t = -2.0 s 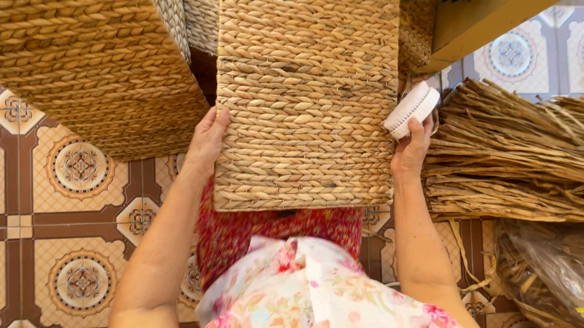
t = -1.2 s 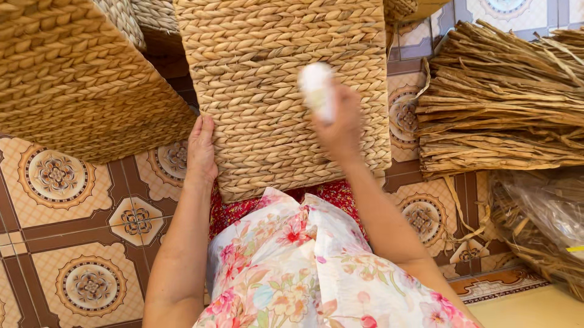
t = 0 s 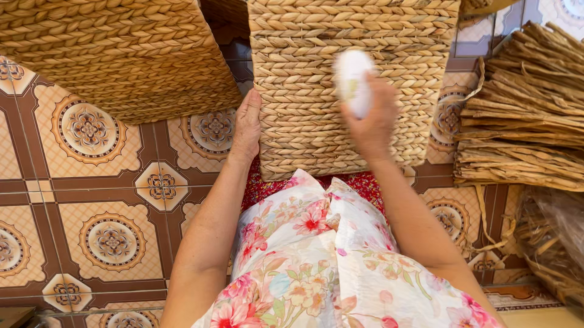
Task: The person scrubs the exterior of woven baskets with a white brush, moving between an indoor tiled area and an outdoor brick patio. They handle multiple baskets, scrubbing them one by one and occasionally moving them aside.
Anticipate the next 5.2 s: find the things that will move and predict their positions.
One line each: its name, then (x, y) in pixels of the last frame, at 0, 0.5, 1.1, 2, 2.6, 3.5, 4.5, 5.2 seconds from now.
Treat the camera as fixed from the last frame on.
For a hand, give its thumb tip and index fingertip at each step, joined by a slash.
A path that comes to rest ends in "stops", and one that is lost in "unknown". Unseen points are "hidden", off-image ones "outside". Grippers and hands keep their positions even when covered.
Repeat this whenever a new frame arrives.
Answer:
white oval scrub brush: (355, 83) (305, 105) (323, 114) (389, 120) (359, 148) (314, 152) (288, 115) (452, 92)
rectangular woven basket: (347, 59) (355, 64) (339, 55) (336, 61) (333, 64) (345, 64) (342, 57) (351, 31)
left hand: (255, 93)/(270, 85) (249, 87)/(262, 83) (241, 79)/(255, 75) (241, 83)/(254, 79) (242, 83)/(254, 80) (250, 88)/(259, 80) (259, 89)/(270, 78) (262, 74)/(273, 62)
right hand: (345, 102)/(371, 72) (301, 134)/(318, 100) (317, 143)/(339, 111) (372, 139)/(404, 117) (349, 170)/(375, 148) (324, 174)/(318, 146) (295, 142)/(303, 104) (457, 105)/(461, 91)

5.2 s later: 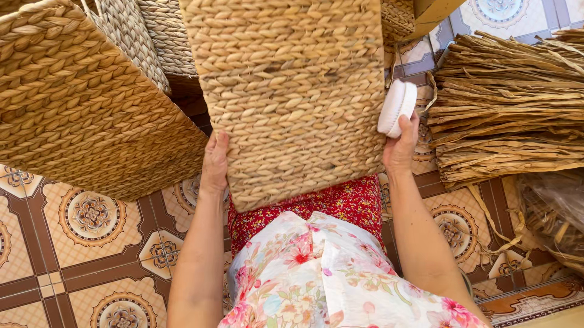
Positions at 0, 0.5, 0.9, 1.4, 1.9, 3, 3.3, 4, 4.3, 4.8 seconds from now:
white oval scrub brush: (398, 108) (390, 99) (336, 100) (394, 96) (366, 103) (328, 77) (291, 99) (408, 110) (409, 114) (403, 119)
rectangular woven basket: (292, 82) (299, 74) (305, 78) (301, 80) (298, 79) (303, 79) stops
left hand: (224, 132)/(233, 121) (233, 117)/(241, 110) (246, 134)/(248, 122) (244, 133)/(248, 122) (244, 135)/(248, 124) (246, 135)/(251, 125) (244, 133)/(250, 123) (238, 133)/(246, 124) (240, 141)/(245, 130) (237, 141)/(239, 131)
right hand: (405, 119)/(407, 105) (395, 108)/(398, 98) (329, 114)/(350, 91) (378, 103)/(407, 86) (355, 115)/(380, 96) (318, 94)/(343, 66) (289, 120)/(303, 88) (412, 115)/(419, 108) (413, 122)/(420, 113) (409, 125)/(414, 117)

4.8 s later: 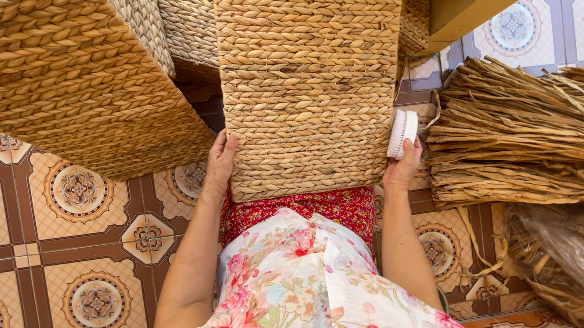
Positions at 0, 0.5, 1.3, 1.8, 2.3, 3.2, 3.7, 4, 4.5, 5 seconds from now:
white oval scrub brush: (402, 134) (396, 132) (373, 92) (386, 62) (392, 32) outside outside (342, 5) (347, 47) (342, 82)
rectangular woven basket: (308, 84) (308, 81) (301, 79) (299, 77) (302, 75) (304, 64) (311, 70) (308, 67) (308, 71) (307, 79)
left hand: (235, 135)/(238, 125) (239, 118)/(244, 113) (228, 115)/(238, 116) (229, 113)/(241, 116) (229, 116)/(242, 120) (228, 115)/(241, 119) (234, 121)/(239, 128) (232, 117)/(239, 121) stops
right hand: (408, 141)/(414, 133) (404, 138)/(406, 131) (357, 105)/(387, 92) (366, 75)/(400, 53) (374, 48)/(408, 20) outside (238, 19)/outside (324, 25)/outside (328, 65)/(355, 34) (326, 96)/(351, 70)

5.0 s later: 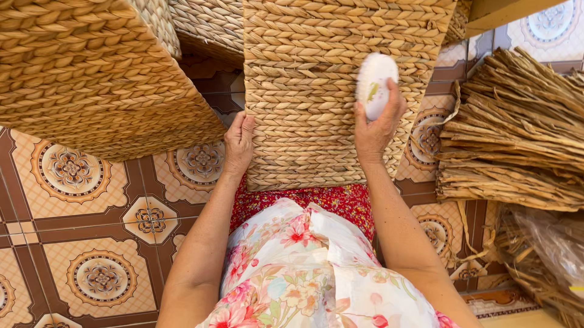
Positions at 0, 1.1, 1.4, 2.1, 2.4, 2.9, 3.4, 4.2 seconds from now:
white oval scrub brush: (377, 86) (407, 122) (307, 142) (394, 143) (400, 143) hidden hidden hidden
rectangular woven basket: (336, 75) (332, 86) (334, 88) (335, 94) (345, 113) (454, 133) (454, 122) (444, 118)
left hand: (251, 115)/(257, 116) (248, 113)/(256, 117) (247, 116)/(256, 121) (268, 137)/(274, 125) (292, 164)/(294, 145) (439, 236)/(452, 202) (388, 207)/(402, 194) (365, 81)/(342, 60)
right hand: (357, 98)/(390, 74) (382, 133)/(412, 118) (306, 161)/(318, 137) (389, 153)/(409, 139) (398, 159)/(416, 135) (449, 157)/(439, 130) (459, 153)/(442, 132) (460, 169)/(440, 152)

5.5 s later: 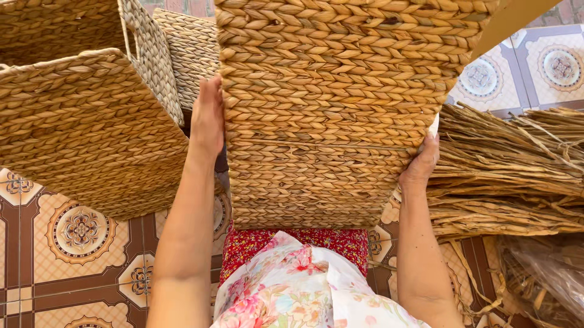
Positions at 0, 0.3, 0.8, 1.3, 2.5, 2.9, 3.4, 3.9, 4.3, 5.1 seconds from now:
white oval scrub brush: (433, 126) (444, 144) (445, 153) (439, 130) (477, 104) (315, 55) (296, 43) (407, 50) (499, 77) (490, 82)
rectangular woven basket: (328, 118) (340, 121) (339, 123) (341, 104) (351, 126) (346, 125) (344, 123) (343, 126) (344, 127) (334, 125)
left hand: (204, 87)/(234, 77) (210, 2)/outside outside outside outside outside outside (248, 16)/outside (244, 3)/outside outside
right hand: (432, 137)/(426, 123) (440, 149)/(433, 129) (443, 152)/(438, 129) (437, 131)/(440, 120) (468, 117)/(501, 106) (312, 86)/(326, 51) (291, 80)/(309, 45) (390, 80)/(426, 57) (504, 102)/(507, 81) (491, 111)/(502, 91)

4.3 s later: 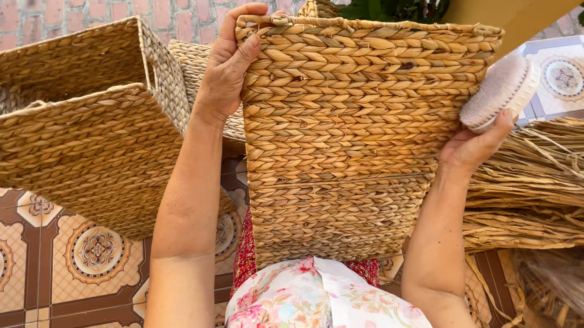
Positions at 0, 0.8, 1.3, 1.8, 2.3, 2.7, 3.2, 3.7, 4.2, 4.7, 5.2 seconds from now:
white oval scrub brush: (500, 93) (492, 99) (469, 90) (405, 89) (365, 85) (373, 74) (374, 76) (297, 79) (249, 107) (286, 120) (354, 118)
rectangular woven basket: (351, 146) (342, 144) (334, 144) (313, 153) (310, 149) (304, 151) (302, 148) (310, 147) stops
left hand: (257, 41)/(261, 11) (233, 30)/(243, 17) (238, 50)/(247, 43) (238, 118)/(246, 120) (239, 120)/(247, 120) (237, 123)/(244, 123) stops
right hand: (506, 117)/(509, 97) (494, 126)/(505, 106) (468, 110)/(485, 98) (412, 96)/(415, 89) (358, 96)/(376, 78) (362, 87)/(384, 63) (360, 91)/(383, 68) (293, 99)/(303, 73) (254, 128)/(259, 99) (278, 140)/(291, 114) (340, 130)/(363, 113)

